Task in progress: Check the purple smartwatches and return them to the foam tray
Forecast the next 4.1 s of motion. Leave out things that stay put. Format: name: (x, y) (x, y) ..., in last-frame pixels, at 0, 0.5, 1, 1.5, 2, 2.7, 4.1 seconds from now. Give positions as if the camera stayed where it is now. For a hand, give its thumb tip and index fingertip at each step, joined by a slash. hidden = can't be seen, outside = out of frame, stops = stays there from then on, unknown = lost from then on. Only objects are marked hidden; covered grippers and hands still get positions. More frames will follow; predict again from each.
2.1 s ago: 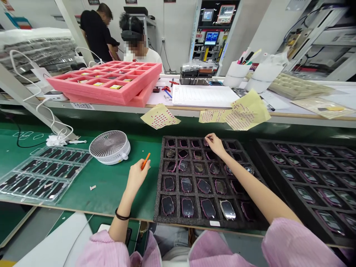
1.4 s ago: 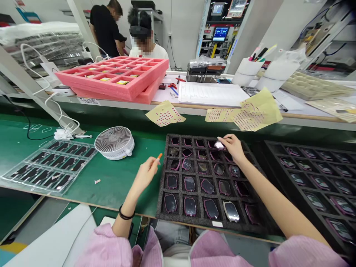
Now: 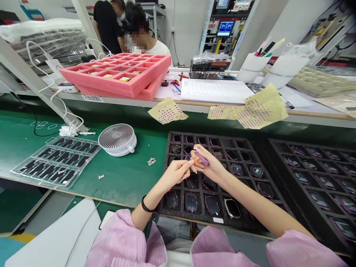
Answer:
orange pry tool: (194, 160) (187, 154) (159, 148) (146, 157) (161, 154) (199, 160) (146, 157)
purple smartwatch: (201, 158) (202, 156) (216, 141) stops
purple smartwatch: (228, 142) (228, 142) (228, 142) (228, 142) (227, 143) (205, 158) (231, 142)
left hand: (195, 161)/(195, 173) (190, 154)/(191, 166) (168, 150)/(163, 159) (150, 158)/(144, 166) (163, 157)/(161, 163) (198, 161)/(198, 173) (149, 158)/(145, 164)
right hand: (195, 149)/(196, 151) (195, 147)/(197, 151) (212, 136)/(214, 137) (236, 137)/(238, 140) (227, 137)/(227, 135) (199, 149)/(200, 152) (242, 148)/(249, 154)

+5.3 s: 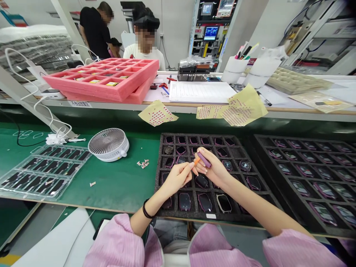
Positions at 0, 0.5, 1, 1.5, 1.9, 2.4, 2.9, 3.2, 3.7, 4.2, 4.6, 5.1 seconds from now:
orange pry tool: (196, 162) (198, 163) (181, 158) (142, 158) (155, 156) (196, 161) (197, 162) (201, 164) (194, 163) (193, 164) (189, 160) (149, 158)
purple smartwatch: (204, 159) (203, 160) (199, 162) (227, 141) stops
purple smartwatch: (222, 152) (222, 152) (222, 152) (222, 152) (221, 151) (204, 157) (200, 159) (195, 163) (198, 158) (197, 160) (196, 161) (221, 146)
left hand: (195, 163)/(197, 175) (197, 165)/(197, 177) (189, 158)/(185, 168) (145, 160)/(143, 162) (156, 157)/(157, 160) (194, 164)/(196, 173) (194, 164)/(196, 176) (200, 166)/(198, 180) (193, 165)/(193, 177) (193, 165)/(193, 178) (194, 163)/(191, 174) (153, 159)/(149, 167)
right hand: (198, 150)/(201, 157) (197, 152)/(192, 152) (195, 151)/(196, 153) (228, 145)/(229, 148) (216, 148)/(222, 153) (202, 149)/(201, 151) (196, 149)/(200, 155) (188, 156)/(191, 162) (194, 149)/(197, 157) (193, 150)/(195, 158) (192, 151)/(193, 158) (216, 140)/(219, 143)

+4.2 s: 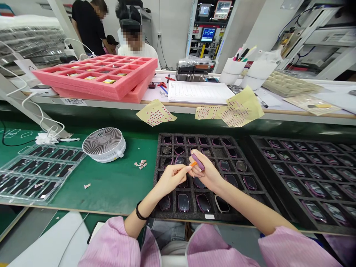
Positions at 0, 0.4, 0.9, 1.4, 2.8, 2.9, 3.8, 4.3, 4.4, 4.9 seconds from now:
orange pry tool: (192, 165) (189, 161) (147, 159) (159, 158) (178, 160) (171, 158) (170, 159) (188, 158) stops
purple smartwatch: (198, 162) (197, 163) (219, 147) hidden (219, 153) stops
purple smartwatch: (207, 152) (207, 152) (207, 152) (206, 150) (186, 160) (191, 156) (201, 154) (206, 153) stops
left hand: (193, 166)/(192, 179) (194, 164)/(191, 175) (151, 160)/(147, 168) (159, 161)/(158, 167) (188, 161)/(184, 168) (178, 157)/(175, 166) (169, 162)/(171, 166) (187, 160)/(188, 171) stops
right hand: (193, 151)/(194, 159) (192, 152)/(193, 159) (215, 141)/(217, 144) (200, 150)/(207, 152) (184, 153)/(184, 153) (189, 148)/(190, 148) (190, 149)/(196, 148) (188, 148)/(191, 153) stops

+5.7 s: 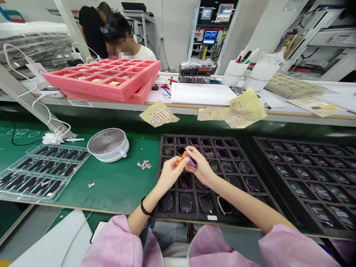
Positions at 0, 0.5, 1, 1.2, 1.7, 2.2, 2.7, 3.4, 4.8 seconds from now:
orange pry tool: (182, 158) (145, 161) (150, 160) (153, 160) (170, 158) (179, 157) (179, 157) (179, 157) (155, 159)
purple smartwatch: (191, 160) (196, 149) (195, 152) hidden hidden hidden hidden (195, 154) (195, 154)
left hand: (190, 159)/(186, 168) (147, 161)/(145, 168) (152, 161)/(151, 166) (155, 161)/(154, 167) (170, 160)/(172, 166) (180, 159)/(181, 169) (179, 158)/(180, 169) (179, 159)/(181, 169) (156, 160)/(158, 166)
right hand: (186, 151)/(186, 152) (191, 145)/(194, 147) (189, 148)/(191, 151) (182, 149)/(185, 150) (178, 144)/(180, 144) (179, 147)/(183, 151) (178, 147)/(183, 155) (178, 147)/(182, 156) (162, 150)/(165, 148)

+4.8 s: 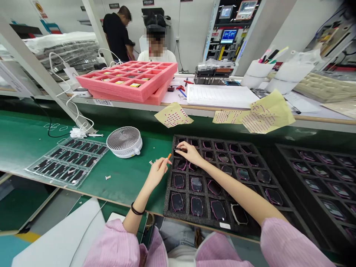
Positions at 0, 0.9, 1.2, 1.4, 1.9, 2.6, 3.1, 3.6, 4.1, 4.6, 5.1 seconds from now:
orange pry tool: (168, 158) (182, 157) (176, 152) (173, 151) (159, 153) (160, 161) (179, 163) (182, 163) (175, 161) (158, 162) (171, 161)
dark smartwatch: (180, 151) (187, 155) (185, 154) (183, 152) (181, 148) (181, 152) stops
left hand: (169, 159)/(171, 166) (183, 158)/(184, 167) (181, 153)/(179, 164) (180, 153)/(175, 161) (165, 153)/(163, 161) (164, 161)/(163, 165) (179, 164)/(181, 173) (182, 163)/(183, 174) (182, 161)/(179, 169) (163, 163)/(161, 169) (170, 164)/(173, 164)
right hand: (175, 151)/(178, 149) (181, 146)/(183, 151) (181, 146)/(183, 150) (181, 146)/(182, 145) (178, 145)/(179, 145) (177, 166)/(181, 165) (179, 153)/(178, 155) (181, 152)/(179, 156) (179, 155)/(178, 155) (176, 162)/(177, 160) (188, 165)/(191, 164)

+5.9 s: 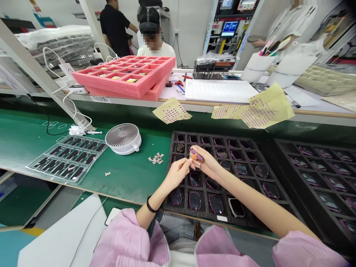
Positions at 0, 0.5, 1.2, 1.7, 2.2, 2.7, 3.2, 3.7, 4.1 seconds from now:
orange pry tool: (194, 157) (193, 157) (179, 154) (162, 155) (157, 157) (189, 161) (204, 165) (204, 165) (193, 163)
purple smartwatch: (209, 164) (209, 164) (209, 164) (209, 164) (209, 164) (206, 159) (211, 162) (208, 162) (204, 169)
left hand: (193, 159)/(193, 169) (192, 158)/(192, 171) (187, 155)/(182, 165) (169, 154)/(167, 163) (159, 158)/(158, 161) (188, 164)/(190, 170) (203, 167)/(202, 180) (203, 166)/(201, 179) (202, 163)/(197, 172)
right hand: (193, 148)/(192, 150) (192, 146)/(192, 150) (194, 150)/(194, 150) (193, 154)/(194, 151) (207, 159)/(212, 162) (204, 157)/(206, 154) (207, 154)/(207, 158) (204, 153)/(202, 157) (200, 157)/(199, 157)

